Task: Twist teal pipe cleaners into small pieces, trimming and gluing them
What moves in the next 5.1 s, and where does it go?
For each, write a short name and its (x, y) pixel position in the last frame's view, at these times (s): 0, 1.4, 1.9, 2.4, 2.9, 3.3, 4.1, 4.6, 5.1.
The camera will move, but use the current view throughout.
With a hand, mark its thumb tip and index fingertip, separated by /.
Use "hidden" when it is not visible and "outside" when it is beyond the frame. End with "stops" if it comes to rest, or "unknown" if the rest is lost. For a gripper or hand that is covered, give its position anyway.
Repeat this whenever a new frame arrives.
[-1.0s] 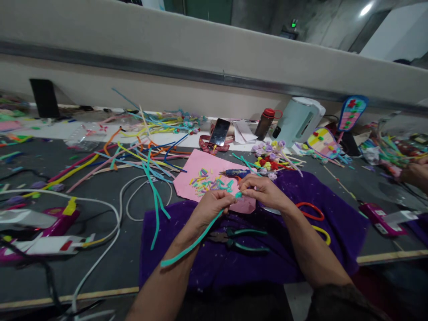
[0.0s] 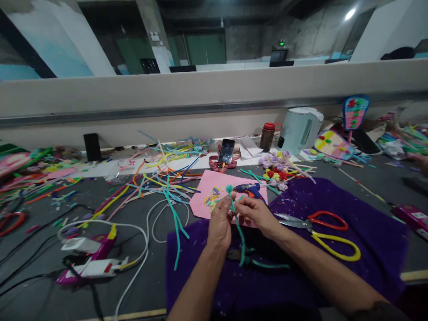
long teal pipe cleaner with flower head: (241, 233) (245, 236) (246, 232) (248, 230) (235, 237) (235, 236) (221, 242) (228, 240) (230, 229)
left hand: (230, 199)/(235, 197) (233, 201)/(234, 202) (238, 203)/(241, 200) (229, 200)/(230, 211) (240, 204)/(240, 205) (236, 203)/(237, 207) (224, 201)/(227, 202) (229, 203)/(233, 205) (232, 193)/(235, 196)
right hand: (236, 208)/(237, 212) (234, 212)/(240, 217) (239, 205)/(242, 214) (242, 203)/(242, 210) (239, 211)/(244, 217) (237, 214)/(240, 219) (256, 199)/(254, 201) (242, 207)/(240, 207) (241, 194)/(240, 194)

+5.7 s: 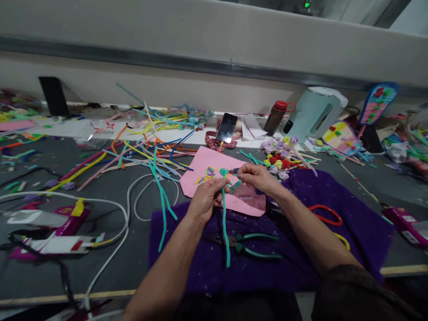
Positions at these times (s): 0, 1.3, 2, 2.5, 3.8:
small teal pipe cleaner piece: (237, 184) (234, 185) (230, 179) (231, 173) (228, 180)
left hand: (227, 180)/(230, 182) (222, 177)/(226, 180) (223, 177)/(227, 180) (225, 179)/(228, 184) (230, 184)/(229, 193)
right hand: (239, 176)/(240, 179) (244, 183)/(238, 183) (236, 180)/(232, 179) (235, 177)/(237, 179) (232, 180)/(232, 184)

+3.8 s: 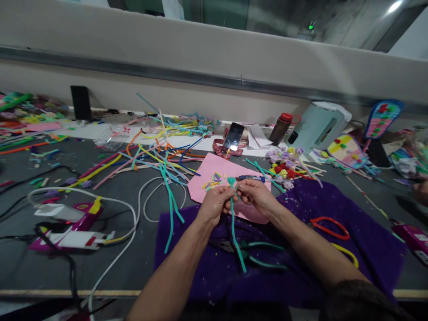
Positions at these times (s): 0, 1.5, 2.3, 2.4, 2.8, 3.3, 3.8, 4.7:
blue hot glue gun: (253, 179) (259, 181) (281, 169) (279, 174) (267, 187) (261, 189) stops
left hand: (237, 189)/(236, 198) (240, 190)/(239, 201) (233, 186)/(235, 194) (231, 184)/(232, 191) (228, 183)/(228, 188) (229, 184)/(230, 189) stops
right hand: (239, 186)/(239, 190) (258, 191)/(266, 193) (275, 182)/(270, 175) (271, 189)/(268, 181) (262, 204)/(257, 196) (259, 205)/(258, 203) stops

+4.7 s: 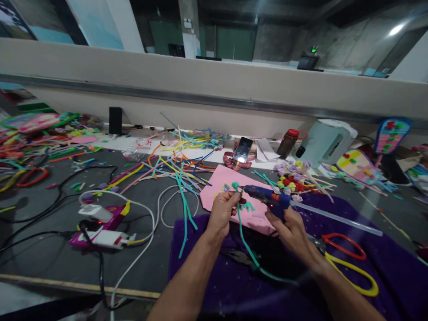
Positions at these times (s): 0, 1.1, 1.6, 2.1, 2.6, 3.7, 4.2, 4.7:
long teal pipe cleaner with flower head: (241, 229) (240, 231) (240, 248) (237, 249) (225, 250) (224, 252) (226, 252) (228, 245)
blue hot glue gun: (272, 199) (276, 186) (261, 193) stops
left hand: (242, 193)/(242, 199) (243, 194)/(244, 201) (255, 205)/(256, 212) (258, 209)/(258, 218) (261, 215)/(262, 224) (260, 214)/(262, 223) (259, 214)/(262, 222) (248, 201)/(252, 206)
right hand: (269, 215)/(269, 213) (273, 200)/(273, 200) (269, 202)/(266, 199) (269, 210)/(266, 210) (273, 207)/(269, 207) (272, 212)/(266, 211) (271, 211)/(265, 210) (268, 209)/(261, 201)

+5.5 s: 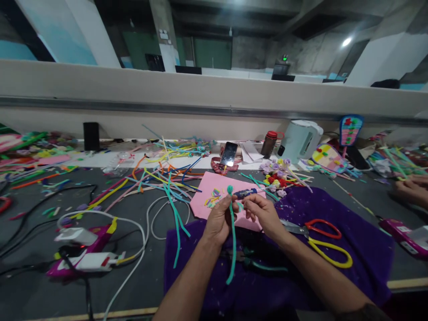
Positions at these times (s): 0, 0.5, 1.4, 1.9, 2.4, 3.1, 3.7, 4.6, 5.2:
long teal pipe cleaner with flower head: (234, 237) (250, 233) (248, 233) (252, 230) (253, 233) (252, 234) (266, 239) outside outside
left hand: (231, 196)/(235, 199) (231, 197)/(238, 195) (237, 200)/(238, 199) (241, 202)/(242, 195) (241, 203)/(244, 201) (238, 201)/(238, 201) (247, 206)/(250, 206) (267, 308)/(264, 278) outside/(266, 311)
right hand: (247, 203)/(243, 206) (236, 207)/(238, 213) (236, 213)/(238, 219) (240, 209)/(241, 215) (241, 208)/(245, 217) (238, 213)/(243, 218) (254, 209)/(253, 216) (287, 312)/(272, 311) outside

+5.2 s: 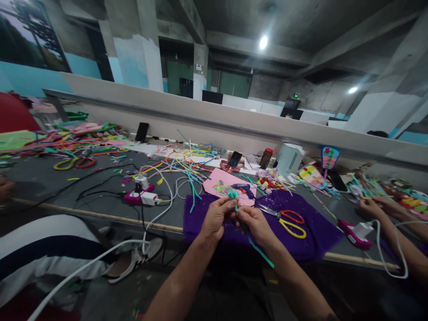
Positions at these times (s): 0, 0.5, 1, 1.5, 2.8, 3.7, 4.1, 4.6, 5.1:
long teal pipe cleaner with flower head: (250, 239) (251, 235) (266, 228) (269, 228) (242, 217) (242, 238) (244, 235) (235, 232) (244, 243)
scissors with red and yellow handles: (281, 217) (281, 217) (281, 217) (281, 217) (281, 217) (288, 209) (289, 220) (251, 236) (248, 234)
left hand: (238, 202)/(238, 202) (245, 209)/(246, 201) (245, 210)/(245, 206) (255, 210)/(252, 214) (241, 205)/(240, 206) (245, 214)/(244, 216) (246, 213)/(244, 215) (238, 219)/(237, 220) (244, 223)/(246, 220)
right hand: (239, 212)/(234, 219) (243, 211)/(240, 220) (260, 202)/(255, 206) (266, 206)/(260, 210) (259, 239)/(255, 245) (292, 214)/(288, 200) (284, 226)/(286, 209) (243, 245)/(248, 219) (245, 245)/(252, 219)

